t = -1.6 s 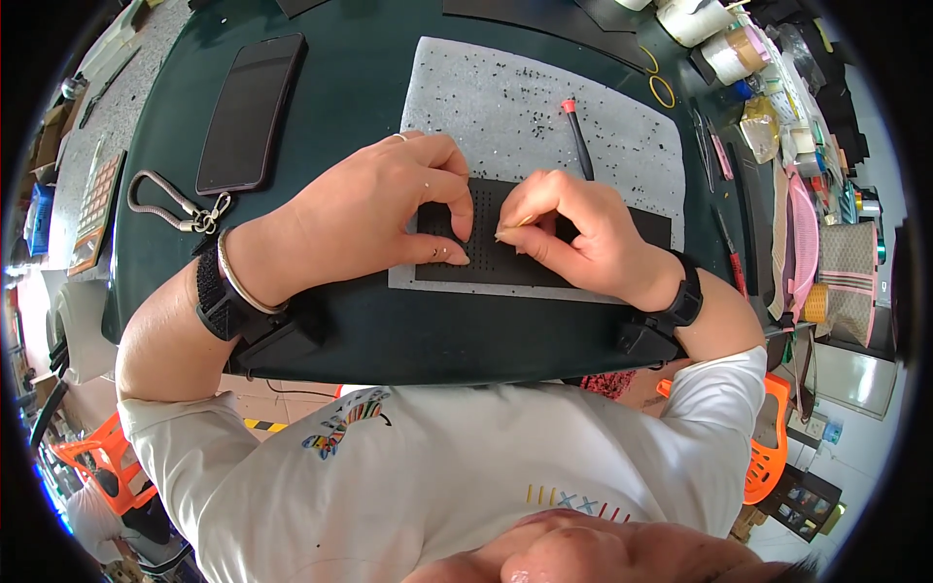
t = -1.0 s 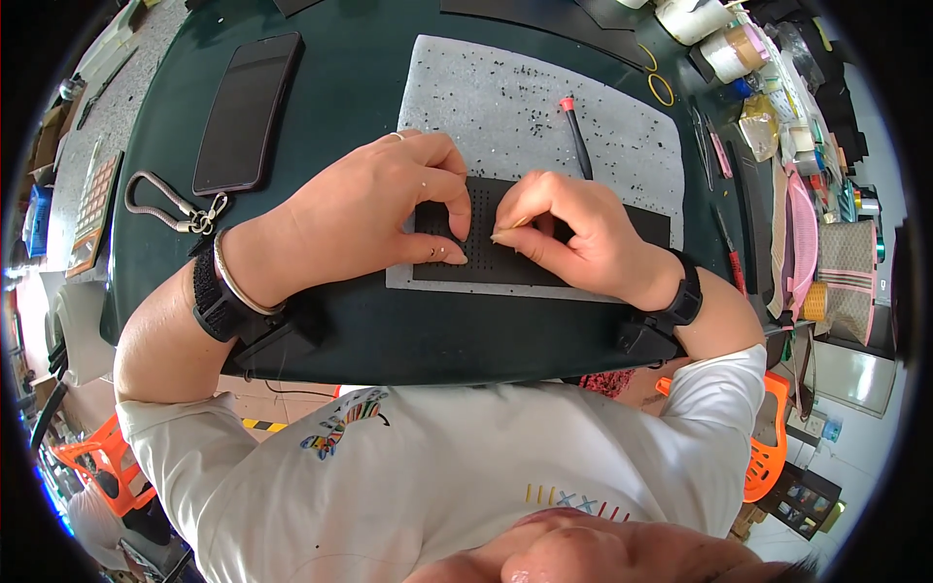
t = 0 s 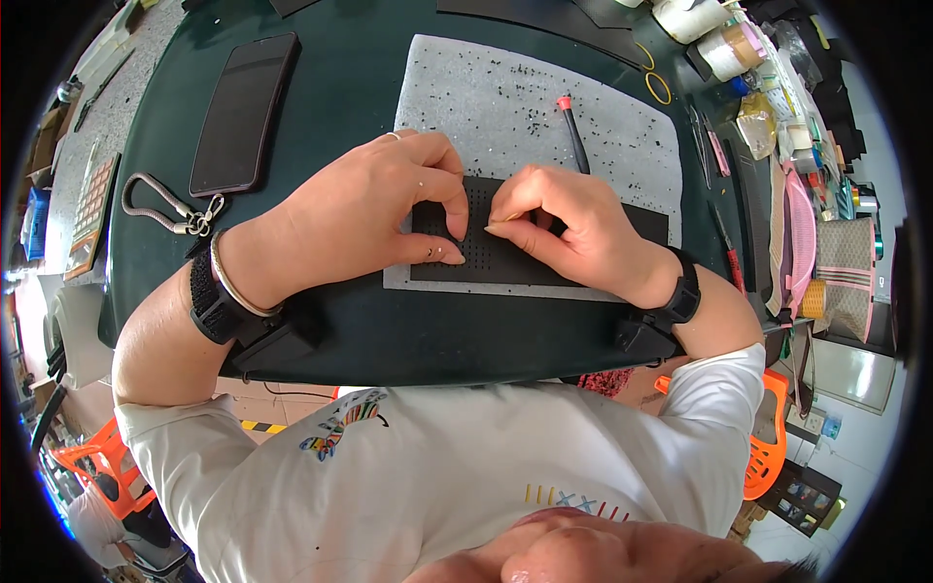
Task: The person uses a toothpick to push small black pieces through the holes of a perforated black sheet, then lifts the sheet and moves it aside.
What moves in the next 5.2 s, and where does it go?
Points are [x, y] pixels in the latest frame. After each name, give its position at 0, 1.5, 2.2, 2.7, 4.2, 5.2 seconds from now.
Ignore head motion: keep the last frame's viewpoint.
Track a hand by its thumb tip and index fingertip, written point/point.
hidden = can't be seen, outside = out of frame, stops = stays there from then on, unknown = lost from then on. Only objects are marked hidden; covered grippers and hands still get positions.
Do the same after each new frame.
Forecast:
wooden toothpick: [494, 223] [501, 178] [507, 179] [503, 185] [502, 208] [502, 221]
left hand: [449, 257]/[444, 230] [438, 260]/[441, 231] [441, 259]/[467, 205] [446, 253]/[468, 202] stops
right hand: [498, 229]/[506, 216] [506, 185]/[513, 173] [506, 184]/[516, 172] [506, 188]/[513, 179] [504, 212]/[512, 197] [506, 225]/[516, 210]

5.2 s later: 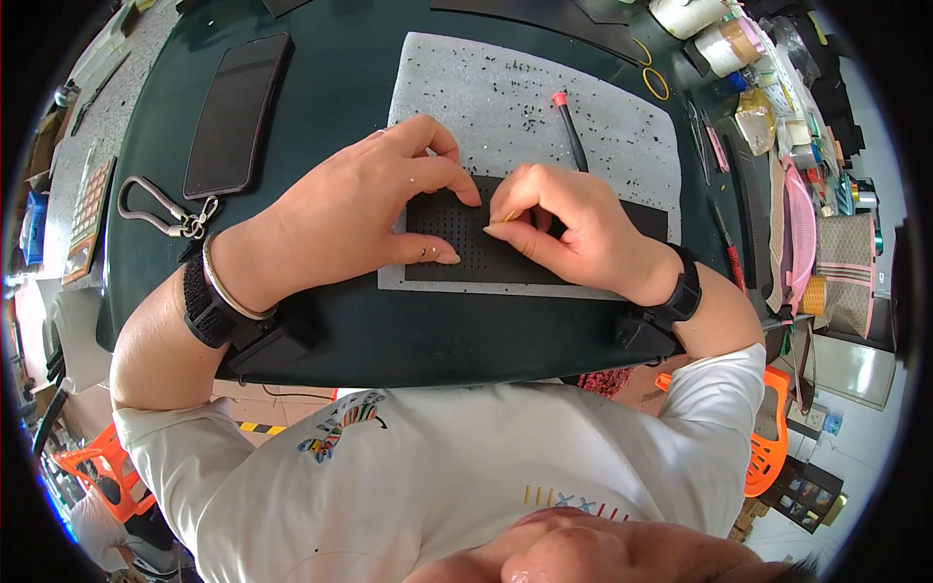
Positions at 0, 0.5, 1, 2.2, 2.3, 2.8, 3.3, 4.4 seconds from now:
wooden toothpick: [493, 224] [493, 229] [490, 233] [496, 252] [512, 242] [505, 252] [509, 225] [512, 202]
right hand: [498, 229]/[506, 214] [496, 237]/[506, 222] [496, 239]/[504, 224] [499, 259]/[507, 243] [503, 256]/[511, 240] [508, 256]/[518, 242] [505, 231]/[517, 219] [503, 215]/[517, 205]

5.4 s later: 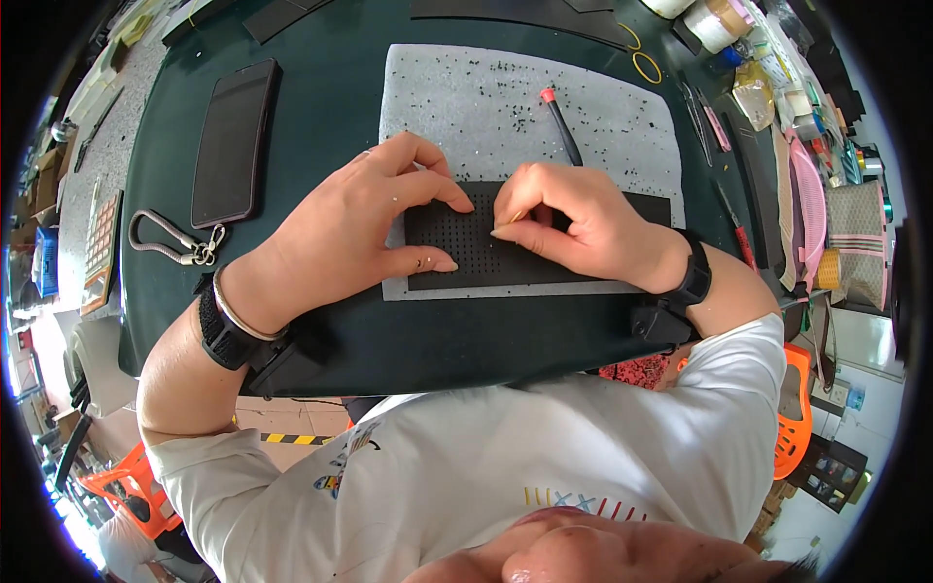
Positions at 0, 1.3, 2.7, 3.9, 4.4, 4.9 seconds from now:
wooden toothpick: [500, 229] [496, 221] [502, 202] [513, 178] [513, 181] [505, 190]
right hand: [505, 235]/[514, 223] [503, 224]/[509, 213] [503, 212]/[506, 199] [505, 188]/[514, 177] [503, 190]/[514, 178] [503, 195]/[513, 184]

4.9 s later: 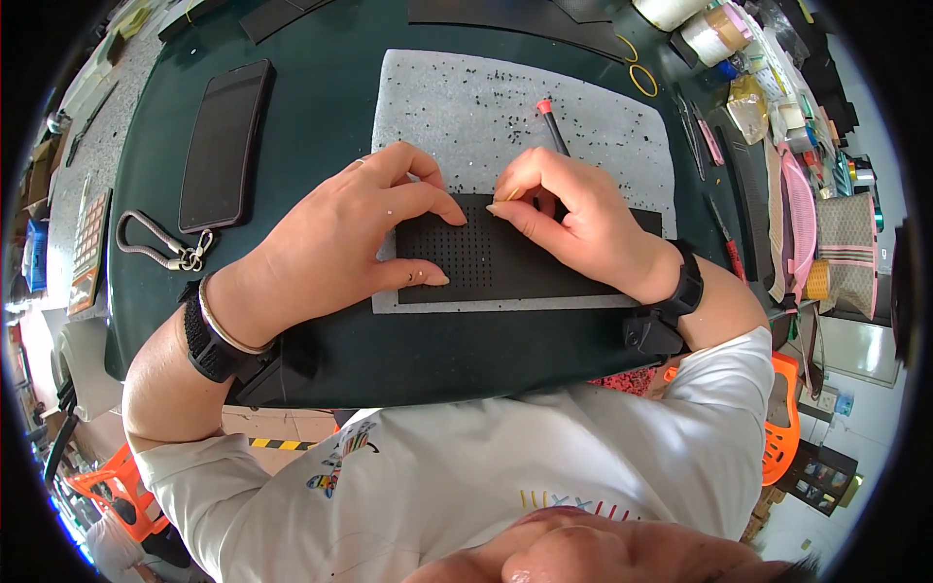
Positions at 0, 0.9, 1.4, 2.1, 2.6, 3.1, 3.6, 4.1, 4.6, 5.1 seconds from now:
wooden toothpick: [503, 203] [507, 212] [500, 226] [531, 228] [510, 233] [512, 236] [514, 250] [509, 253] [507, 266] [518, 264]
right hand: [501, 208]/[512, 197] [497, 224]/[510, 211] [500, 237]/[510, 227] [533, 227]/[536, 222] [513, 238]/[516, 225] [511, 245]/[515, 233] [508, 255]/[511, 245] [507, 259]/[507, 252] [510, 270]/[509, 262] [514, 274]/[515, 264]

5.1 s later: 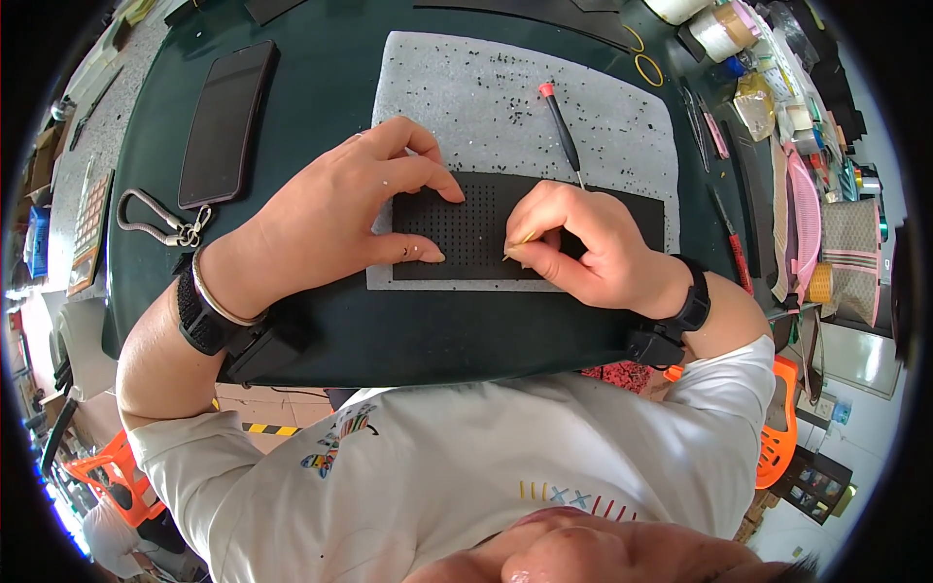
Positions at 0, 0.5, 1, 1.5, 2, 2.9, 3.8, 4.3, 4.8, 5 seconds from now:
wooden toothpick: [519, 245] [514, 252] [514, 233] [520, 210] [520, 212] [519, 190] [520, 175] [518, 185] [520, 197] [518, 204]
right hand: [514, 256]/[515, 244] [514, 256]/[517, 246] [511, 240]/[513, 229] [514, 227]/[517, 215] [515, 223]/[518, 214] [516, 200]/[518, 190] [517, 182]/[523, 173] [516, 191]/[524, 180] [517, 204]/[525, 194] [515, 213]/[522, 204]

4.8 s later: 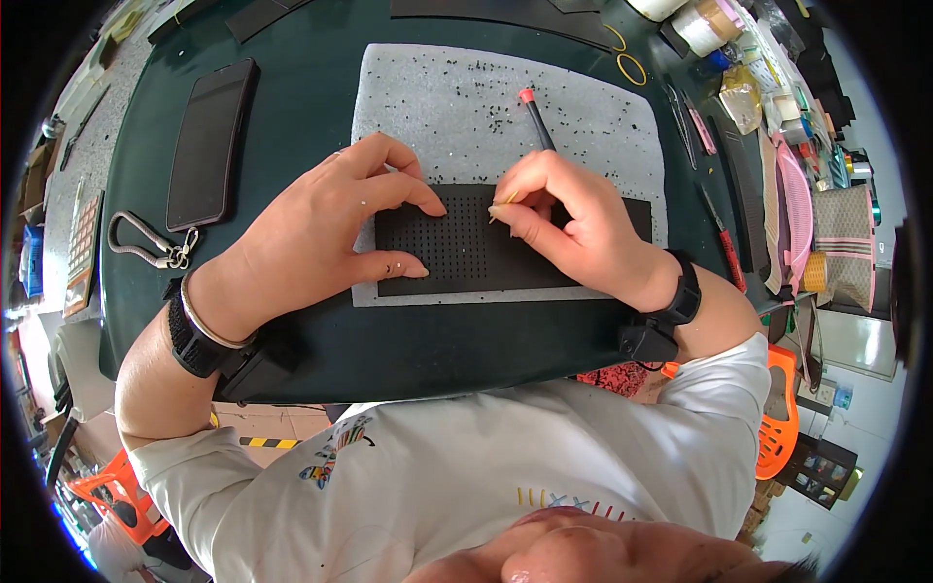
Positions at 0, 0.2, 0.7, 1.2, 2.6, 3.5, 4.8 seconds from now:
wooden toothpick: [504, 207] [503, 215] [501, 229] [504, 243] [504, 261] [506, 271] [508, 248]
right hand: [501, 214]/[509, 204] [500, 224]/[506, 215] [500, 237]/[505, 225] [499, 253]/[506, 241] [503, 266]/[505, 254] [507, 271]/[510, 261] [508, 256]/[512, 246]

